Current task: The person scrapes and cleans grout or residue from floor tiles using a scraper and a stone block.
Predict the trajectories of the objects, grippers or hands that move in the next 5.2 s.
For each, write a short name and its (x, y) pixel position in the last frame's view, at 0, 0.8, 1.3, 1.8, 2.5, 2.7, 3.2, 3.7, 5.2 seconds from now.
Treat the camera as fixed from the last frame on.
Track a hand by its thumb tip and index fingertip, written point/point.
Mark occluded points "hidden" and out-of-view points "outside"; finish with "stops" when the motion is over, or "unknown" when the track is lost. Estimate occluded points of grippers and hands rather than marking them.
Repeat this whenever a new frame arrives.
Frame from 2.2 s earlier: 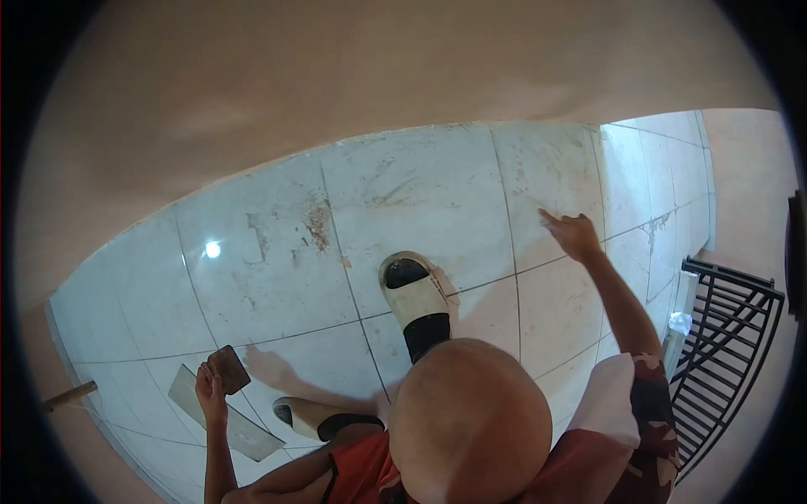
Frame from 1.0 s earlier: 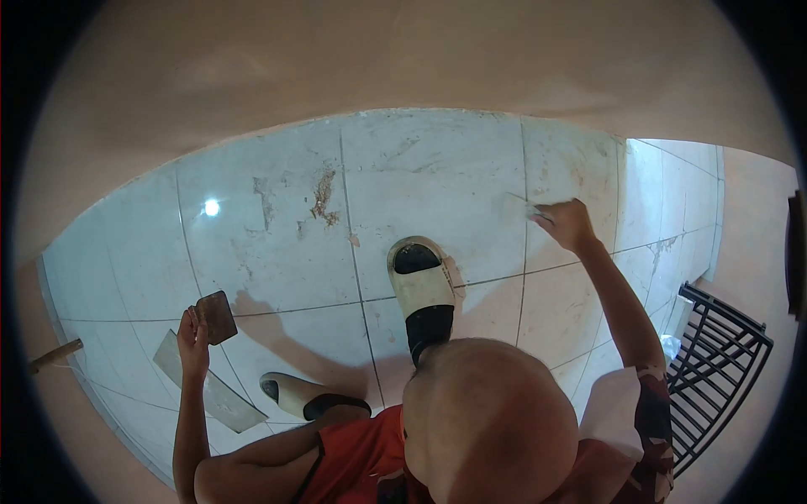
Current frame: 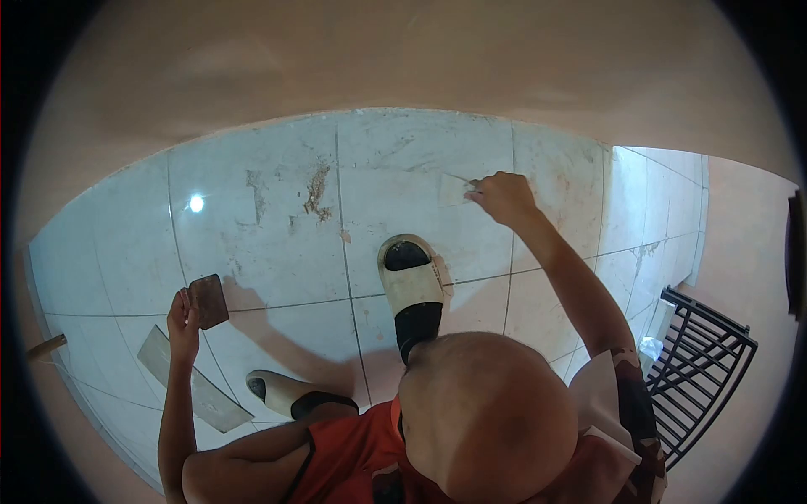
white-bladed putty scraper: (458, 189) (462, 160) (423, 160) (425, 136) (464, 137) (375, 135) (245, 158) (249, 195) (198, 211)
rusty brown square scraper: (208, 301) (205, 316) (208, 322) (206, 344) (206, 349) (201, 346) (199, 356) (186, 338) (176, 311)
left hand: (192, 304)/(193, 303) (191, 317)/(191, 319) (192, 324)/(193, 327) (192, 348)/(195, 349) (192, 351)/(193, 347) (187, 351)/(188, 349) (187, 360)/(187, 361) (174, 350)/(174, 343) (172, 326)/(170, 318)
right hand: (470, 197)/(484, 196) (482, 165)/(472, 150) (449, 173)/(438, 154) (444, 138)/(431, 125) (482, 141)/(476, 124) (396, 139)/(390, 126) (266, 153)/(258, 148) (273, 199)/(273, 189) (221, 214)/(208, 208)

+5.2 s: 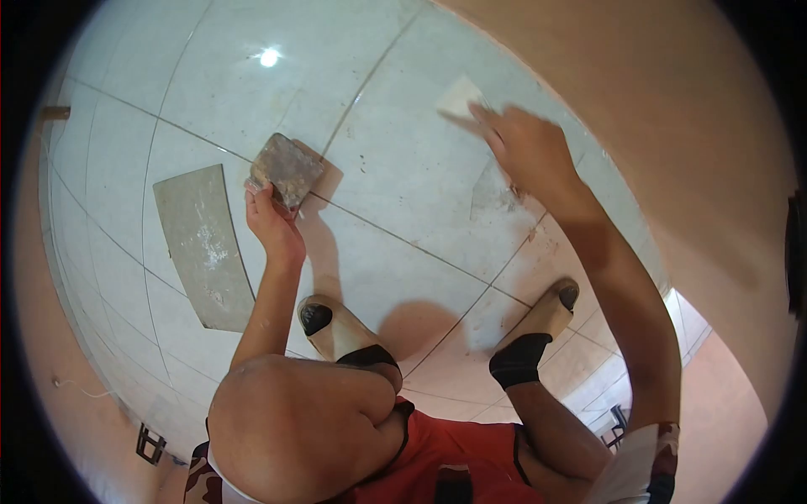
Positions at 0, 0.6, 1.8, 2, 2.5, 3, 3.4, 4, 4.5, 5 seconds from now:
white-bladed putty scraper: (462, 101) (522, 96) (618, 193) (621, 182) (550, 195) (541, 209) (511, 222) (577, 199) (562, 196) (567, 180)
rusty brown square scraper: (288, 171) (287, 176) (323, 285) (364, 291) (393, 281) (392, 261) (387, 260) (393, 257) stops
left hand: (268, 186)/(268, 174) (261, 196)/(262, 183) (304, 307)/(301, 286) (341, 305)/(338, 288) (372, 291)/(369, 277) (373, 269)/(373, 259) (368, 264)/(369, 257) (373, 262)/(375, 256) stops
right hand: (494, 134)/(478, 112) (544, 128)/(535, 109) (626, 215)/(623, 194) (628, 206)/(623, 188) (562, 220)/(559, 212) (553, 226)/(547, 208) (532, 239)/(519, 222) (600, 226)/(593, 200) (595, 214)/(581, 199) (597, 208)/(582, 183)

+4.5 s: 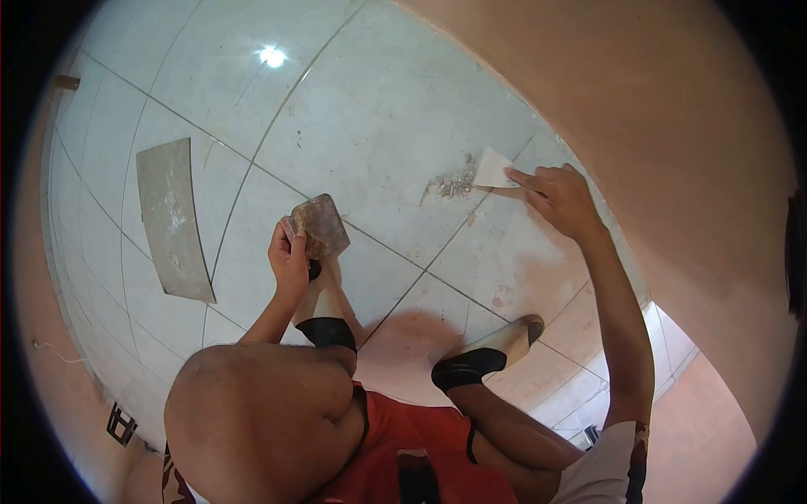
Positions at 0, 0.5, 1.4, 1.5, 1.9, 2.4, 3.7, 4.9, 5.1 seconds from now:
white-bladed putty scraper: (494, 170) (497, 151) (455, 151) (437, 185) (530, 284) (514, 302) (520, 317) (511, 295) (493, 270)
right hand: (534, 190)/(517, 173) (533, 181)/(515, 155) (461, 190)/(465, 163) (450, 221)/(451, 188) (541, 314)/(533, 290) (533, 334)/(525, 312) (530, 338)/(524, 319) (521, 317)/(516, 298) (509, 303)/(503, 281)

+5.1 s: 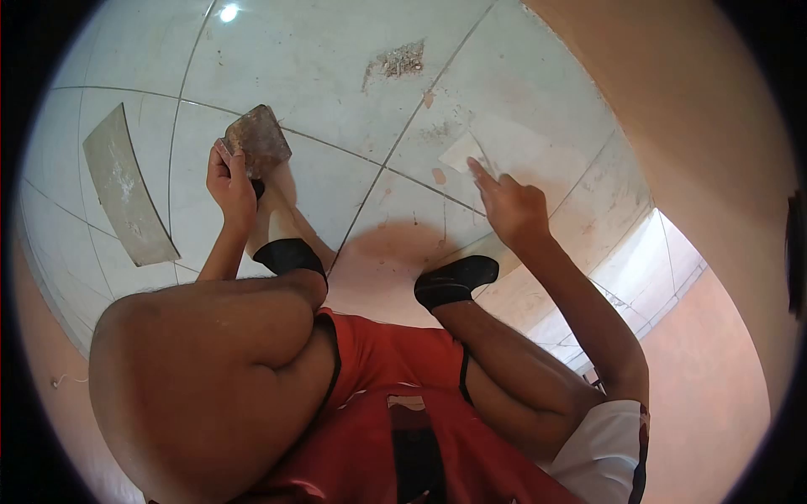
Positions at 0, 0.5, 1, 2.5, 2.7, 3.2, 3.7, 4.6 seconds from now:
white-bladed putty scraper: (464, 155) (464, 135) (450, 119) (413, 205) (413, 213) (408, 214) (387, 203) (385, 200)
right hand: (489, 194)/(478, 166) (489, 174)/(477, 144) (484, 155)/(464, 125) (443, 233)/(423, 213) (444, 244)/(426, 221) (437, 244)/(417, 222) (420, 242)/(403, 218) (412, 233)/(396, 211)

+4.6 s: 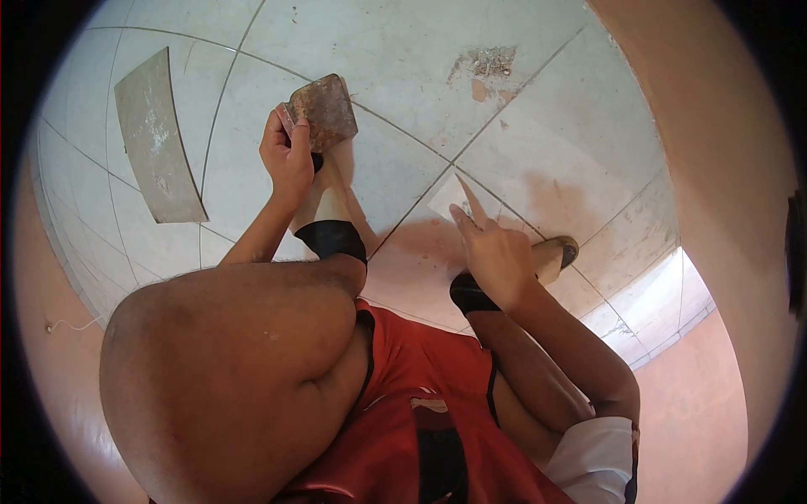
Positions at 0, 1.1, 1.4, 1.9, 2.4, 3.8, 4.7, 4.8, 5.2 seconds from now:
white-bladed putty scraper: (451, 199) (456, 145) (449, 141) (445, 137) (475, 240) (447, 242) (439, 239) (418, 237) (423, 288)
right hand: (474, 237)/(461, 212) (476, 185)/(466, 155) (474, 183)/(462, 152) (469, 181)/(454, 149) (501, 263)/(482, 243) (472, 280)/(461, 249) (463, 272)/(450, 248) (445, 263)/(438, 244) (442, 300)/(431, 289)

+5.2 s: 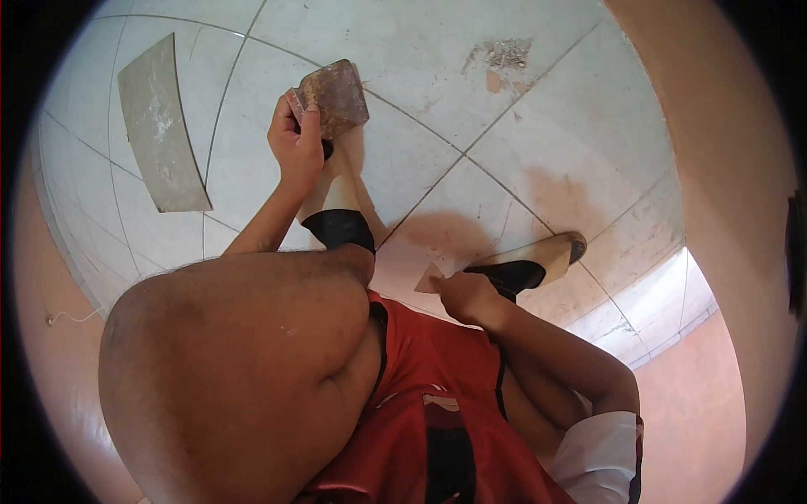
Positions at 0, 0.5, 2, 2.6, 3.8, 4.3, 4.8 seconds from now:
white-bladed putty scraper: (431, 280) (522, 207) (504, 311) (485, 313) (482, 303) (469, 309) (483, 300)
rusty brown square scraper: (333, 98) (379, 7) (519, 90) (493, 132) (498, 132) (516, 130) (503, 119)
left hand: (311, 104)/(314, 102) (346, 9)/(352, 1) (518, 67)/(532, 60) (513, 114)/(510, 104) (518, 112)/(520, 113) (540, 111)/(537, 113) (528, 96)/(520, 100)
right hand: (450, 292)/(439, 281) (541, 229)/(524, 216) (497, 335)/(509, 321) (479, 331)/(485, 320) (468, 316)/(478, 306) (458, 317)/(471, 308) (465, 313)/(479, 304)

